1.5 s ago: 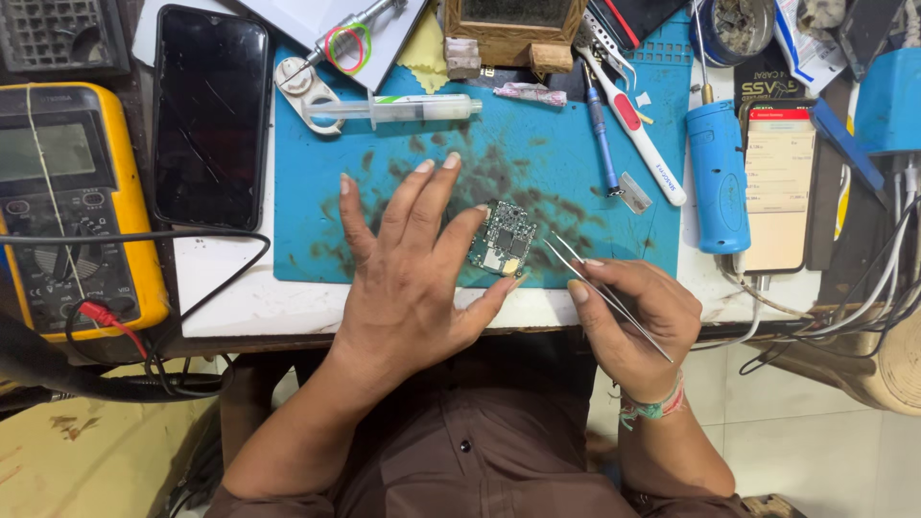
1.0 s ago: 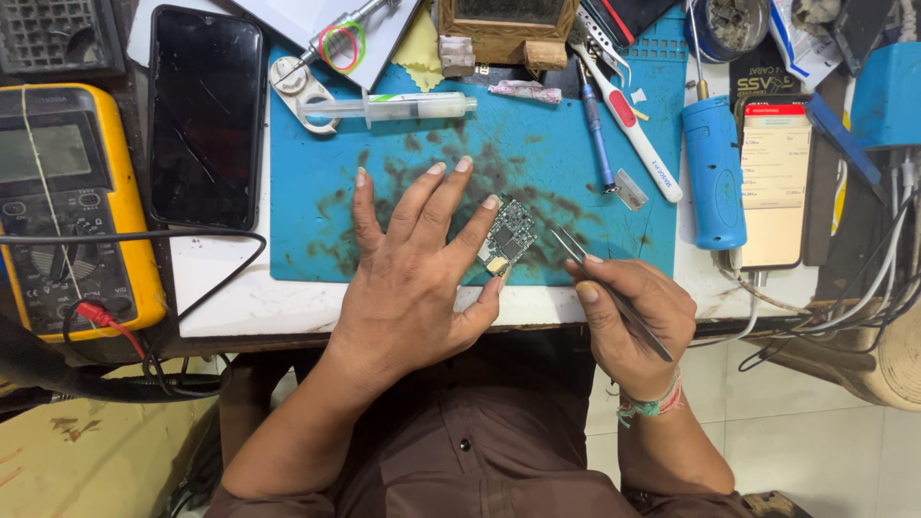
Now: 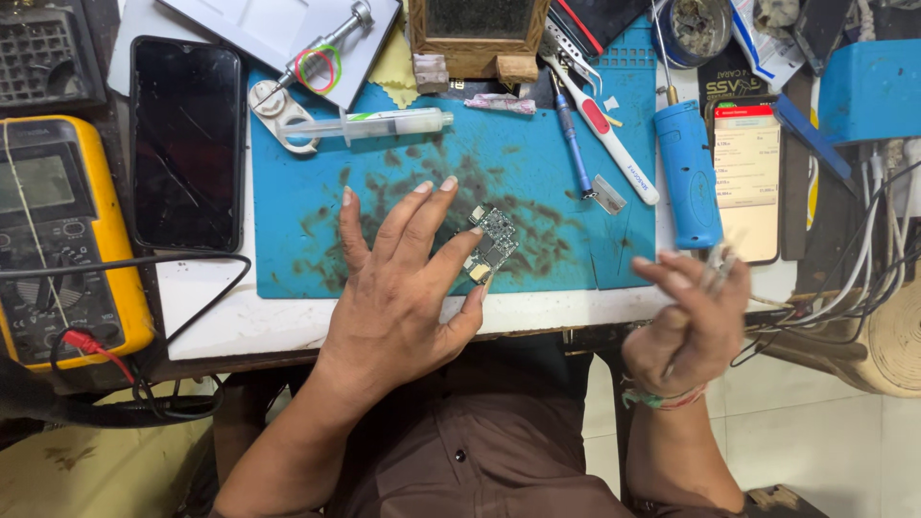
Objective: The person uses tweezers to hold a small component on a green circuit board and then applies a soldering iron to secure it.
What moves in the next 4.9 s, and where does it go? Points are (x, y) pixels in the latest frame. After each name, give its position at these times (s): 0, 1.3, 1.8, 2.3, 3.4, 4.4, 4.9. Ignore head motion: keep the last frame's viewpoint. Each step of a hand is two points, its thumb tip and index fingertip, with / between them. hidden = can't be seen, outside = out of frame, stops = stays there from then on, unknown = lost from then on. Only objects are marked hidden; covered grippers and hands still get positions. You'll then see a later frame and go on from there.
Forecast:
straight metal tweezers: (734, 288) (799, 243) (646, 270) (594, 282) (569, 318) (570, 322) (593, 312)
left hand: (482, 295)/(476, 240) (482, 289)/(474, 239) (479, 289)/(472, 240) (481, 289)/(473, 240) (482, 312)/(480, 302) (484, 309)/(474, 300) (493, 321)/(456, 307)
right hand: (676, 305)/(677, 278) (668, 267)/(804, 207) (637, 328)/(647, 276) (577, 272)/(585, 235) (537, 317)/(537, 296) (538, 330)/(537, 303) (564, 318)/(560, 294)

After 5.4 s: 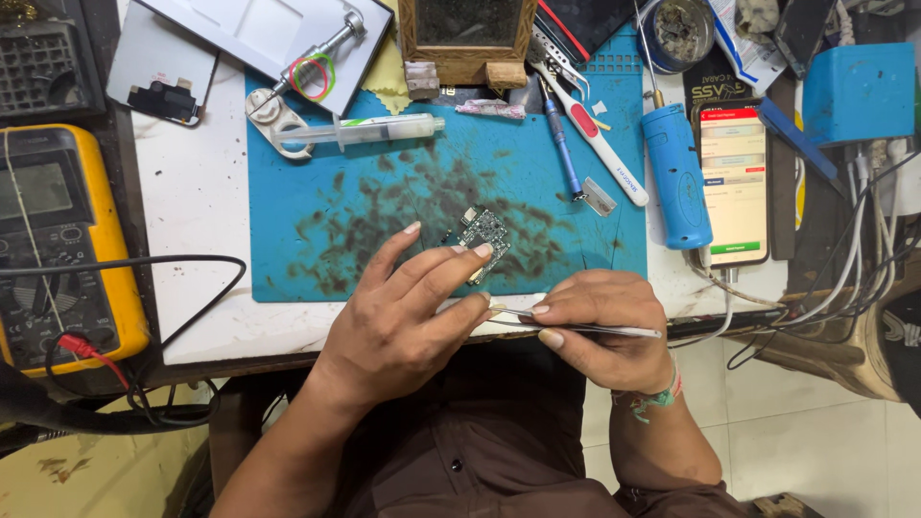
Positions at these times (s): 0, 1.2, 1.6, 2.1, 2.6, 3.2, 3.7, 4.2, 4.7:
straight metal tweezers: (576, 324) (572, 304) (571, 304) (572, 302) (573, 302) (572, 302) (573, 301) (568, 309) (567, 310)
left hand: (484, 315)/(478, 302) (476, 297)/(470, 268) stops
right hand: (546, 331)/(541, 312) (541, 287)/(545, 277) (543, 286)/(545, 277) (544, 286)/(548, 274) (543, 285)/(548, 273) (543, 283)/(547, 271) (543, 283)/(547, 273) stops

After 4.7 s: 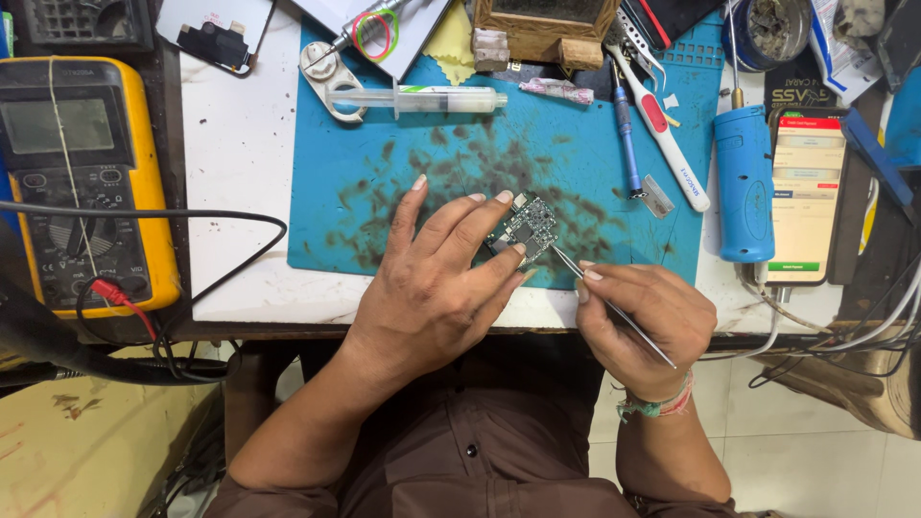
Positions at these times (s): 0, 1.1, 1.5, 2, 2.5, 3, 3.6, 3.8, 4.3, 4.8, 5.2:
straight metal tweezers: (613, 305) (612, 305) (604, 331) (654, 292) (650, 273) (648, 277) (623, 304) (623, 299) (621, 301) (600, 309) (606, 309)
left hand: (518, 283)/(515, 254) (517, 283)/(515, 252) (520, 297)/(536, 263) (527, 317)/(496, 307) (523, 281)/(508, 221) (516, 273)/(507, 196) (506, 285)/(507, 246) (511, 282)/(510, 252) (509, 283)/(513, 252) (510, 287)/(512, 254) (513, 282)/(515, 247)
right hand: (590, 277)/(598, 272) (587, 279)/(593, 271) (564, 315)/(580, 297) (634, 291)/(630, 266) (620, 270)/(630, 242) (620, 265)/(631, 239) (588, 284)/(598, 268) (589, 279)/(600, 265) (590, 280)/(601, 265) (576, 286)/(584, 275) (582, 285)/(594, 278)

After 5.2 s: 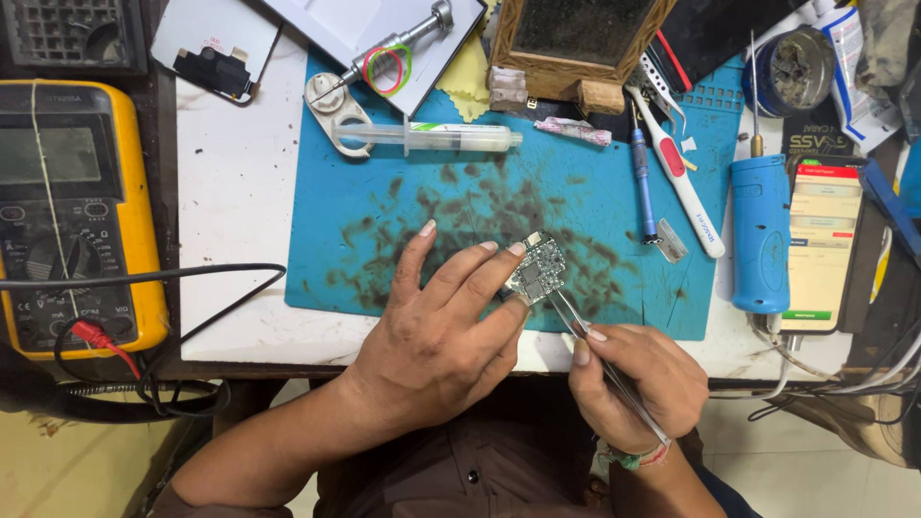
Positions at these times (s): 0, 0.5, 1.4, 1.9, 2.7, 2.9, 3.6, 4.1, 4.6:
small green circuit board: (535, 268) (534, 274) (509, 281) (507, 283) (514, 272) stops
straight metal tweezers: (609, 366) (574, 237) stops
left hand: (515, 334)/(518, 298) (522, 327)/(522, 265) (507, 357)/(498, 312) (501, 357)/(493, 310) (511, 344)/(502, 318) stops
right hand: (585, 337)/(597, 331) (650, 320)/(756, 270) unknown

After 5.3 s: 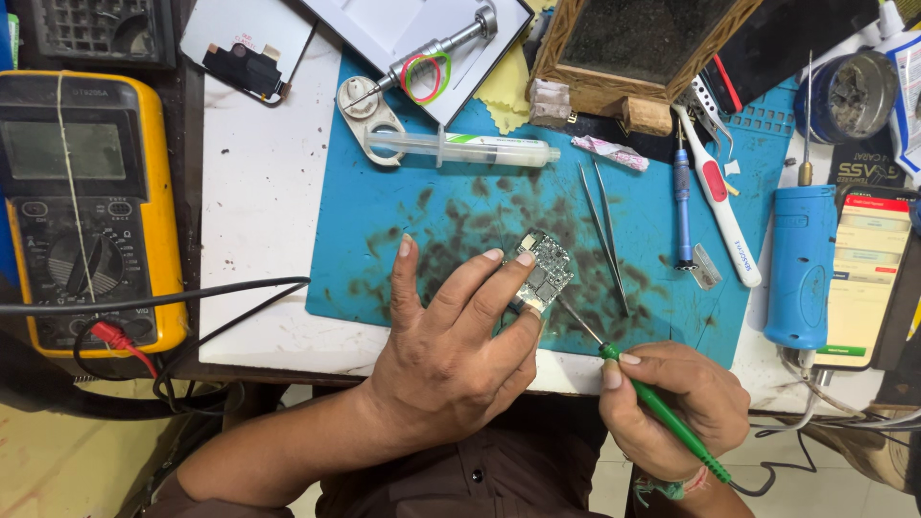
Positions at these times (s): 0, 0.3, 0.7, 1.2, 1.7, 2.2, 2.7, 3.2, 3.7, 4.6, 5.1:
green-handled soldering iron: (648, 396) (647, 396) (649, 394) (647, 391) (648, 392) (670, 380) (663, 381) stops
right hand: (613, 360)/(632, 358) (614, 358)/(632, 357) (617, 358)/(635, 354) (614, 357)/(634, 352) (616, 358)/(634, 351) (635, 353)/(655, 344) (625, 352)/(648, 345) stops

